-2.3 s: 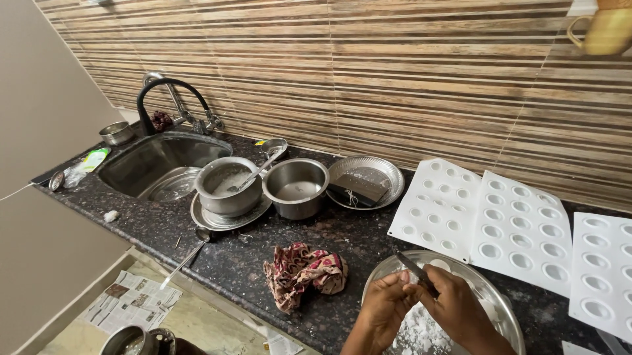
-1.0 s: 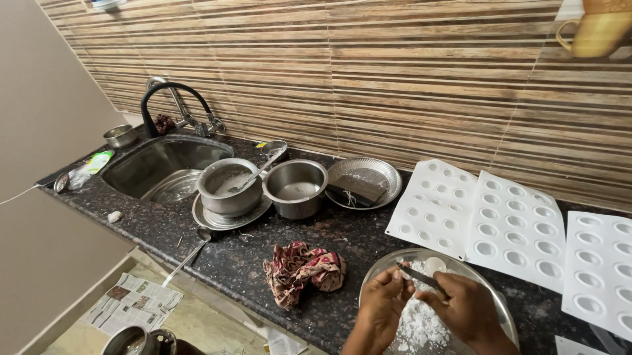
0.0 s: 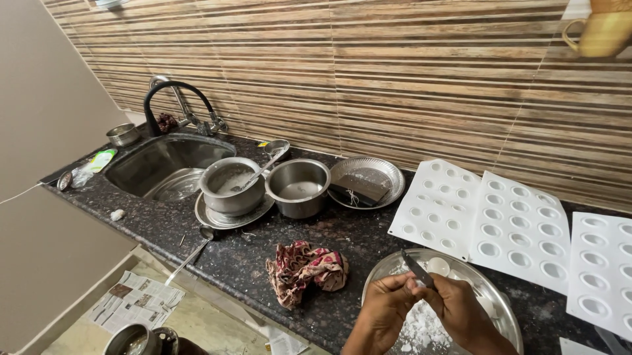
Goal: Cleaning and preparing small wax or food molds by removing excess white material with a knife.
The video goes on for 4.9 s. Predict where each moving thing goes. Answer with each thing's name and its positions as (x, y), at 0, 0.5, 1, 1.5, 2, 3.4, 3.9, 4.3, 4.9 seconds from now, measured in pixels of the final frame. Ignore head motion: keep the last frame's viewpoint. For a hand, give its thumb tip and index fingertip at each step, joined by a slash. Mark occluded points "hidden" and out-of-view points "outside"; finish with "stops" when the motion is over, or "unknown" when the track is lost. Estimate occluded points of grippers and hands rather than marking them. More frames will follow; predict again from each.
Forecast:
left hand: (413, 282)/(418, 276) (412, 282)/(413, 271) (411, 279)/(417, 271) (418, 282)/(421, 273) (416, 285)/(422, 275) (403, 274)/(411, 272) (411, 277)/(419, 276) (409, 281)/(415, 283) (414, 283)/(417, 295)
right hand: (417, 290)/(414, 289) (414, 289)/(430, 296) (415, 288)/(436, 295) (416, 287)/(414, 284) (419, 288)/(418, 296) (412, 295)/(424, 292) (415, 288)/(412, 278) (410, 293)/(413, 296) (415, 298)/(427, 298)

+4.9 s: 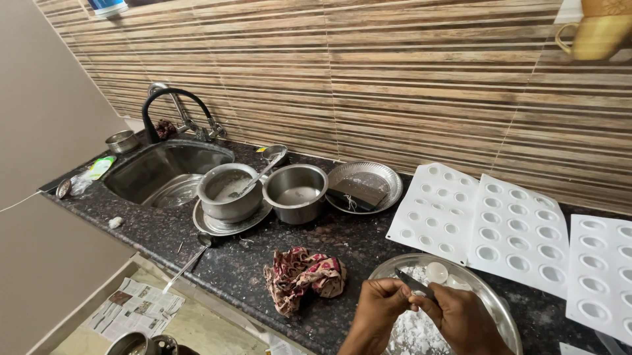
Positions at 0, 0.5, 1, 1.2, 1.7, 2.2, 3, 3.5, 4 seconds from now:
knife with blue handle: (425, 290) (422, 290) (435, 278) (426, 278) (424, 286) (420, 287) (425, 271) (430, 274) (430, 275)
small white wax piece: (413, 294) (411, 291) (412, 280) (417, 282) (415, 291) (413, 292) (422, 277) (423, 280) (410, 273)
left hand: (413, 286)/(416, 297) (417, 284)/(421, 283) (406, 278)/(407, 265) (411, 279)/(416, 274) (411, 289)/(416, 285) (408, 290)/(412, 287) (422, 278)/(425, 270) (427, 281)/(429, 274) (411, 273)/(408, 271)
right hand: (414, 300)/(427, 300) (417, 298)/(419, 295) (421, 284)/(438, 295) (416, 289)/(418, 292) (414, 298)/(409, 295) (412, 299)/(416, 311) (418, 280)/(415, 289) (428, 274)/(431, 307) (432, 281)/(439, 290)

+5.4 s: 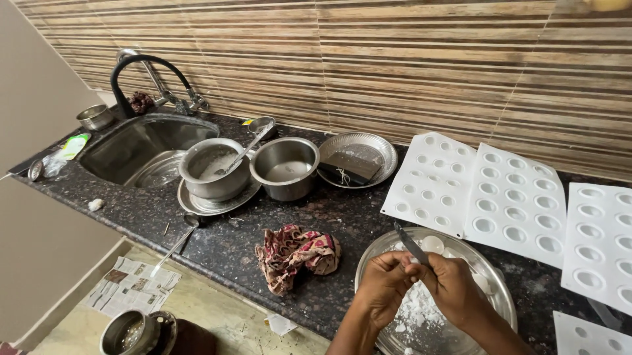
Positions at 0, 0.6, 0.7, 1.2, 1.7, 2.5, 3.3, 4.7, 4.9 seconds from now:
knife with blue handle: (423, 258) (424, 260) (421, 262) (426, 255) (417, 251) (426, 249) (429, 254) stops
small white wax piece: (414, 261) (416, 266) (415, 267) (415, 261) (411, 256) (404, 246) (417, 256) (427, 257) (422, 255)
left hand: (410, 256)/(411, 260) (412, 261)/(411, 267) (410, 261)/(409, 270) (415, 262)/(418, 255) (414, 258)/(415, 247) (401, 248)/(404, 238) (413, 253)/(421, 247) (426, 254)/(427, 254) (424, 254)/(425, 256)
right hand: (409, 270)/(406, 262) (411, 270)/(424, 276) (409, 274)/(427, 275) (419, 264)/(413, 276) (423, 260)/(425, 288) (414, 262)/(435, 268) (414, 268)/(419, 263) (426, 263)/(425, 272) (426, 260)/(425, 264)

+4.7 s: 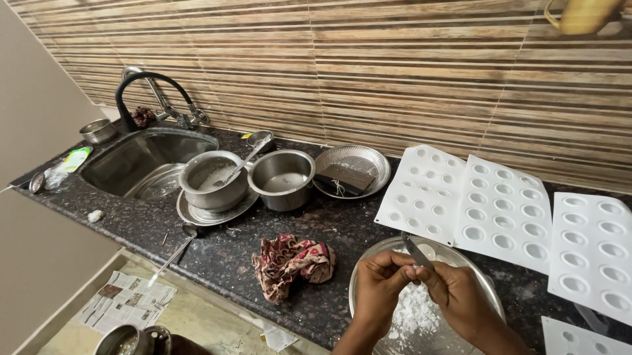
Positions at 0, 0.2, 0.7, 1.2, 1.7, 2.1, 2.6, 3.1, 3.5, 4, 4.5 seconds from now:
knife with blue handle: (425, 262) (423, 262) (426, 269) (424, 255) (424, 257) (421, 261) (411, 262) (408, 269) (416, 263) (415, 262) (407, 268)
small white wax piece: (417, 267) (412, 265) (381, 254) (405, 257) (413, 261) (413, 267) (405, 268) (386, 255) (401, 262) (409, 267) (402, 272)
left hand: (416, 264)/(417, 264) (415, 264)/(415, 266) (379, 253)/(381, 247) (404, 265)/(404, 249) (406, 261)/(413, 253) (410, 262)/(418, 263) (405, 264)/(410, 265) (381, 256)/(383, 250) (396, 259)/(401, 254) (405, 266)/(410, 265) (403, 267)/(408, 263)
right hand: (417, 273)/(416, 283) (416, 270)/(416, 274) (422, 277)/(436, 284) (410, 262)/(425, 267) (416, 268)/(425, 267) (409, 274)/(410, 275) (409, 271)/(415, 292) (416, 279)/(423, 284) (401, 276)/(418, 282) (404, 274)/(405, 270) (404, 277)/(418, 287)

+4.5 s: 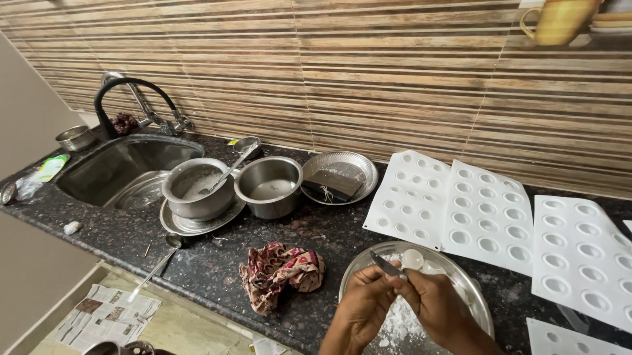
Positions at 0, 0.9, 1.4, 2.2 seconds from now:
right hand: (394, 282)/(408, 292) (393, 280)/(395, 280) (397, 279)/(395, 293) (389, 284)/(410, 301)

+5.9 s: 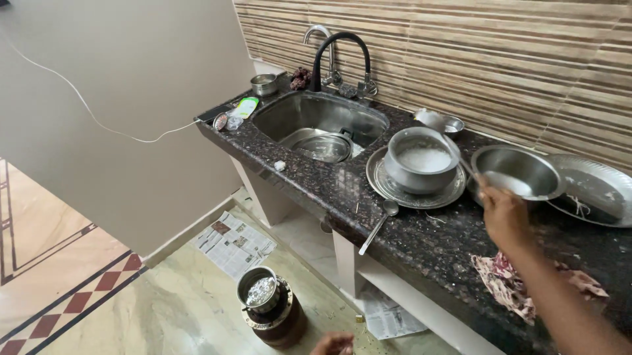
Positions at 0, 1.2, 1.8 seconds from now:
long steel ladle: (462, 161) (476, 154) (464, 160)
right hand: (480, 197)/(479, 186) (477, 203)/(478, 187) (464, 205)/(464, 187)

